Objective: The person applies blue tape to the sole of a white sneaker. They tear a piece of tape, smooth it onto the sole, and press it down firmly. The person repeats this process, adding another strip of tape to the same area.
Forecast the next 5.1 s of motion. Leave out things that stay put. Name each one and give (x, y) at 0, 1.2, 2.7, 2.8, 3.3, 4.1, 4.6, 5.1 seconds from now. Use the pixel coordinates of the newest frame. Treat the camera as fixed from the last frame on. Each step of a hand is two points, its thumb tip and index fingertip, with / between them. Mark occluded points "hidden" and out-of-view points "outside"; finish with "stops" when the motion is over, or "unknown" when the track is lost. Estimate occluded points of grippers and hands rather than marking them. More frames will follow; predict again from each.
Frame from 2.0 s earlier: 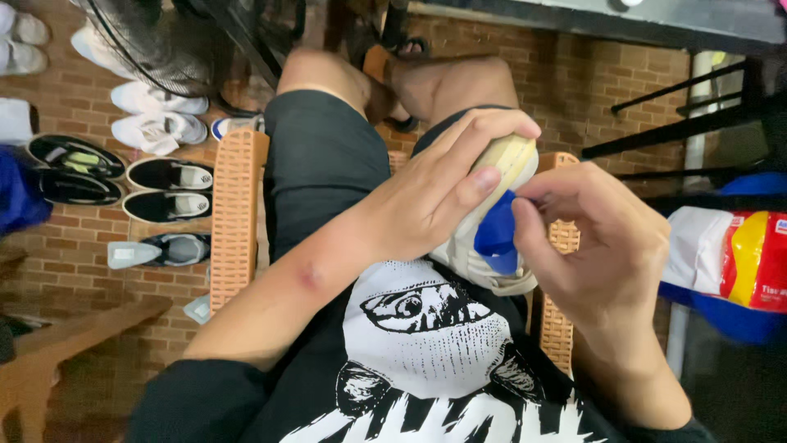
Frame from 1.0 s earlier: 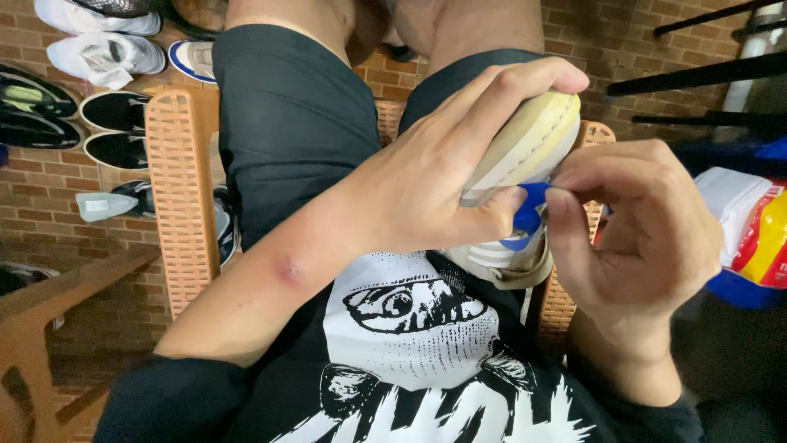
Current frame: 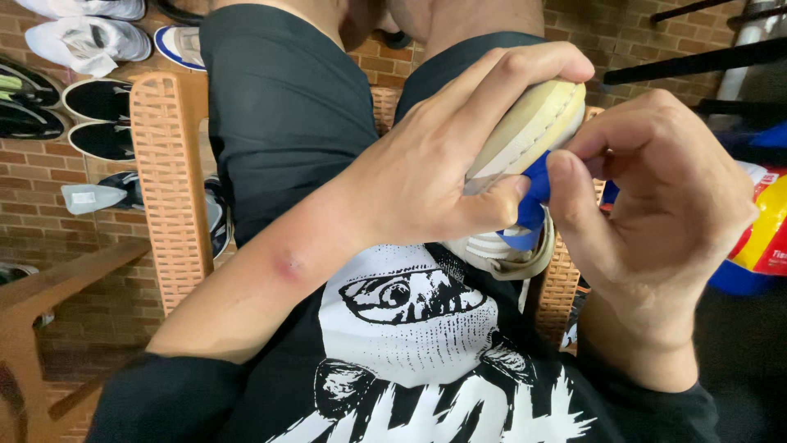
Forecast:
white sneaker with yellowed sole: (516, 172) (515, 179) (515, 99) (509, 106) (496, 131) (498, 145) (503, 144) (503, 140)
strip of blue tape: (531, 199) (523, 215) (539, 112) (529, 135) (514, 151) (510, 161) stops
left hand: (513, 178)/(580, 78) (528, 169)/(566, 90) (520, 58)/outside (515, 59)/outside (520, 89)/(510, 1) (497, 69)/(512, 5) (493, 95)/(519, 13) (538, 137)/outside
right hand: (558, 140)/(571, 160) (546, 145)/(564, 166) (515, 139)/(560, 158) (503, 156)/(547, 172) (503, 182)/(514, 204) (513, 224)/(511, 229) (516, 241)/(512, 243) (500, 223)/(505, 230)

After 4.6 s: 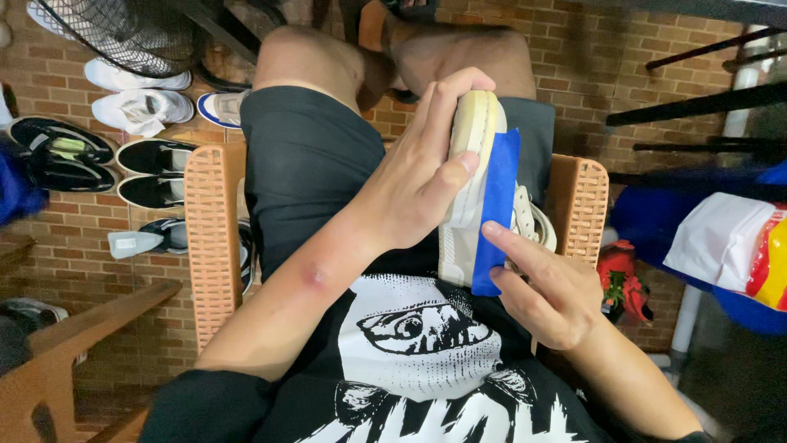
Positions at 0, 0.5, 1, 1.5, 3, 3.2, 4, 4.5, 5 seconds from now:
strip of blue tape: (497, 209) (495, 205) (495, 192) (494, 193) (485, 204) (484, 204) (487, 213) stops
left hand: (472, 156)/(489, 95) (511, 186)/(486, 73) (438, 207)/(417, 149) (477, 223)/(469, 231) (469, 233)/(465, 232) (468, 232)/(464, 232) (468, 240)/(463, 241) (470, 242)/(465, 243) (467, 246)/(462, 247)
right hand: (505, 272)/(503, 274) (491, 256)/(497, 263) (494, 245)/(492, 252) (493, 240)/(486, 257) (491, 180)/(499, 198) (495, 181)/(502, 201) (513, 162)/(528, 170) (515, 154)/(522, 149) (516, 150)/(515, 153)

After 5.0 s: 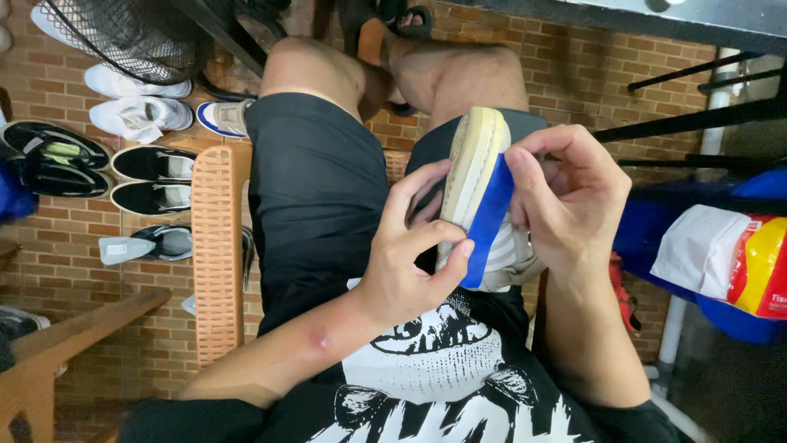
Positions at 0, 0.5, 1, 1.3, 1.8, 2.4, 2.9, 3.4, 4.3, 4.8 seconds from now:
white sneaker with yellowed sole: (482, 201) (479, 201) (482, 204) (481, 201) (486, 200) (483, 181) (479, 181) (477, 182) (473, 183) (477, 191)
strip of blue tape: (489, 215) (482, 215) (485, 219) (485, 211) (495, 212) (494, 193) (488, 192) (487, 189) (482, 187) (490, 198)
left hand: (472, 243)/(467, 244) (465, 240)/(460, 242) (468, 244)/(464, 245) (466, 237)/(461, 238) (472, 240)/(470, 242) (475, 226)/(476, 229) (471, 220)/(461, 235) (469, 224)/(461, 234) (464, 221)/(456, 231) (468, 234)/(459, 244)
right hand: (517, 153)/(517, 157) (507, 149)/(507, 161) (510, 149)/(506, 176) (539, 132)/(517, 169) (496, 208)/(512, 213) (488, 199)/(505, 203) (487, 197)/(499, 207) (484, 200)/(497, 206) (487, 197)/(513, 182) (516, 206)/(491, 178)

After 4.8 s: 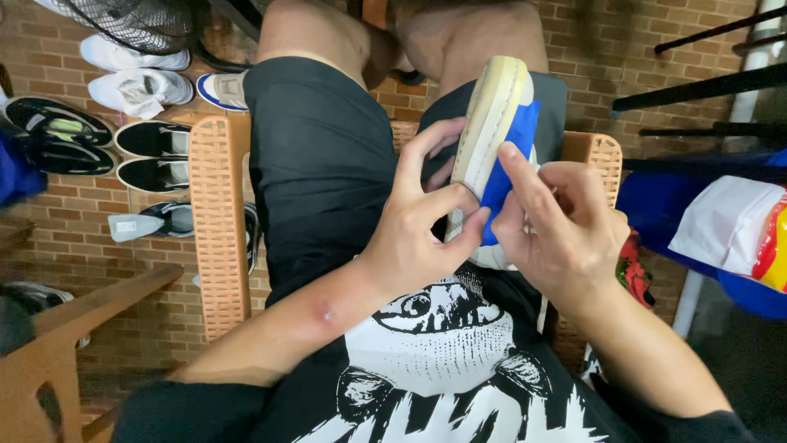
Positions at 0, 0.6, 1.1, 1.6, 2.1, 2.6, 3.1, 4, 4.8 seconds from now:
strip of blue tape: (509, 170) (512, 160) (521, 157) (514, 153) (524, 145) (526, 152) (526, 152) (517, 155) (507, 151)
left hand: (485, 211)/(474, 222) (487, 203)/(479, 214) (496, 199)/(484, 210) (491, 196)/(486, 208) (498, 195)/(487, 206) (498, 198)/(484, 206) (498, 202)/(477, 209) (492, 193)/(476, 210) (490, 199)/(478, 212)
right hand: (538, 178)/(511, 148) (532, 189)/(502, 160) (539, 213)/(549, 195) (509, 206)/(539, 209) (519, 163)/(542, 157) (522, 163)/(543, 157) (513, 168)/(543, 163) (547, 157)/(566, 145) (504, 190)/(524, 188)

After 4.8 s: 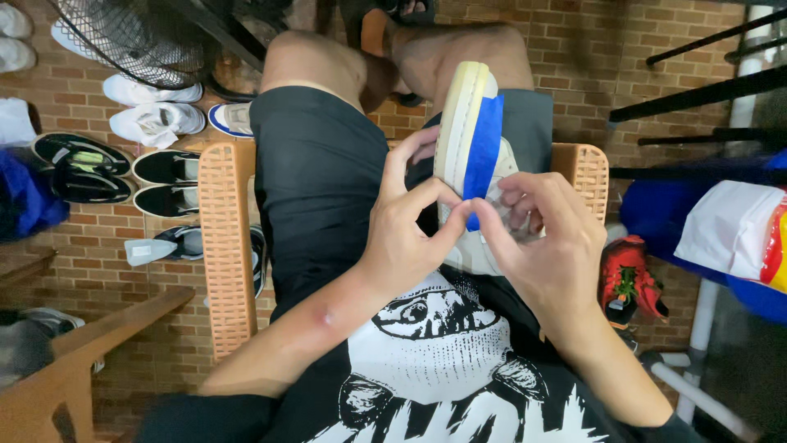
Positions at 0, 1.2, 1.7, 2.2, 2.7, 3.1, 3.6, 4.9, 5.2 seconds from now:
white sneaker with yellowed sole: (475, 166) (471, 186) (459, 197) (430, 214) (432, 182) (442, 176) (443, 178) (436, 170) (433, 171)
strip of blue tape: (482, 158) (477, 165) (469, 184) (435, 217) (434, 187) (442, 179) (447, 175) (436, 172) (433, 173)
left hand: (469, 202)/(459, 215) (466, 116)/(450, 52) (451, 136)/(455, 76) (419, 202)/(396, 128) (429, 201)/(396, 103) (436, 202)/(400, 88) (432, 195)/(399, 80) (431, 192)/(399, 93) (433, 193)/(395, 91)
right hand: (483, 195)/(500, 191) (487, 182)/(495, 188) (485, 193)/(496, 200) (449, 239)/(480, 205) (443, 216)/(466, 200) (447, 210)/(462, 209) (453, 199)/(463, 205) (441, 198)/(457, 208) (439, 199)/(452, 208)

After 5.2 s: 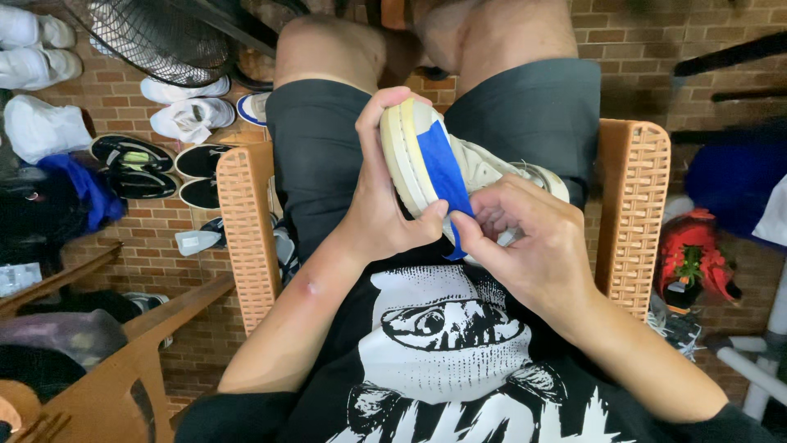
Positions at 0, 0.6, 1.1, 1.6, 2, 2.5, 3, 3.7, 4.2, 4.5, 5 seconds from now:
white sneaker with yellowed sole: (446, 180) (448, 175) (445, 172) (443, 172) (447, 170) (447, 175) (456, 172) (455, 173) (459, 173) (461, 172) (466, 174)
strip of blue tape: (446, 182) (453, 172) (452, 167) (449, 169) (453, 168) (457, 167) (465, 162) (465, 163) (469, 161) (472, 158) (476, 158)
left hand: (448, 203)/(398, 92) (441, 196)/(403, 81) (438, 191)/(404, 84) (446, 193)/(405, 87) (454, 189)/(408, 83) (451, 190)/(410, 85) (459, 187)/(413, 78) (464, 203)/(416, 75) (465, 199)/(415, 76) (469, 200)/(413, 66) (476, 212)/(415, 63)
right hand: (454, 211)/(469, 221) (457, 202)/(472, 209) (458, 197)/(470, 204) (457, 200)/(472, 208) (460, 199)/(473, 201) (462, 205)/(487, 199) (478, 202)/(488, 203) (474, 206)/(489, 204) (479, 207)/(493, 205) (482, 204)/(493, 205) (483, 215)/(505, 209)

